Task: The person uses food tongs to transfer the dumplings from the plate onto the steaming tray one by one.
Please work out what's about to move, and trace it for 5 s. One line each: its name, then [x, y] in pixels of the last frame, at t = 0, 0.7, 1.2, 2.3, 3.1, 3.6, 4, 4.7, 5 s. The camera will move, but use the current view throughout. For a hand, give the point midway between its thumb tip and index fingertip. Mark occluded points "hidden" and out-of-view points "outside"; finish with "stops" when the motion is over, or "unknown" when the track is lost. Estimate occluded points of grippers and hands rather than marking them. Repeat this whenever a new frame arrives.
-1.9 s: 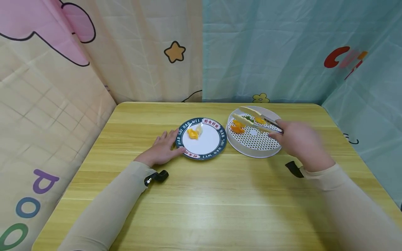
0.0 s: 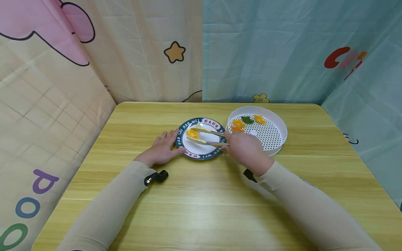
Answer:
metal food tongs with cream tips: [212, 138] [212, 141] [212, 143] [212, 143] [214, 142] [225, 132] [254, 127] [279, 131] [276, 133]
yellow dumpling: [192, 133] [193, 137] [193, 137] [192, 138] [194, 137] [202, 125] [231, 116] [256, 123] [255, 125]
right hand: [222, 145] [225, 150] [225, 153] [224, 150] [226, 147] [239, 140] [266, 135] [292, 140] [292, 140]

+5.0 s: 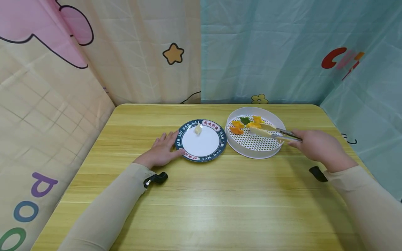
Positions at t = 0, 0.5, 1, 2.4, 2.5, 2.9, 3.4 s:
metal food tongs with cream tips: [275, 133] [274, 135] [273, 134] [243, 130] [236, 132] [220, 134] [219, 134]
right hand: [290, 140] [289, 143] [289, 142] [255, 138] [248, 139] [233, 142] [229, 141]

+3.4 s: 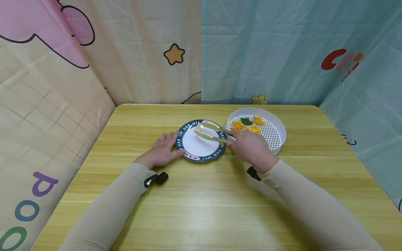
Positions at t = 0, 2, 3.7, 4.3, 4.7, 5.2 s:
metal food tongs with cream tips: [219, 135] [216, 137] [225, 136] [256, 129] [270, 137] [271, 138]
white dumpling: [199, 129] [198, 132] [207, 131] [236, 121] [247, 130] [248, 138]
right hand: [230, 141] [226, 145] [237, 146] [267, 138] [283, 143] [285, 141]

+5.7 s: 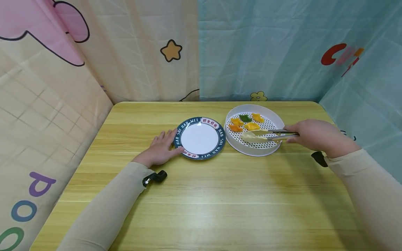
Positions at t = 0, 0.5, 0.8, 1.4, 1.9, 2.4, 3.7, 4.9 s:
metal food tongs with cream tips: [270, 135] [270, 136] [271, 135] [274, 134] [275, 131] [263, 121] [225, 133] [221, 142]
right hand: [285, 138] [286, 137] [287, 138] [291, 137] [291, 134] [279, 134] [239, 143] [235, 150]

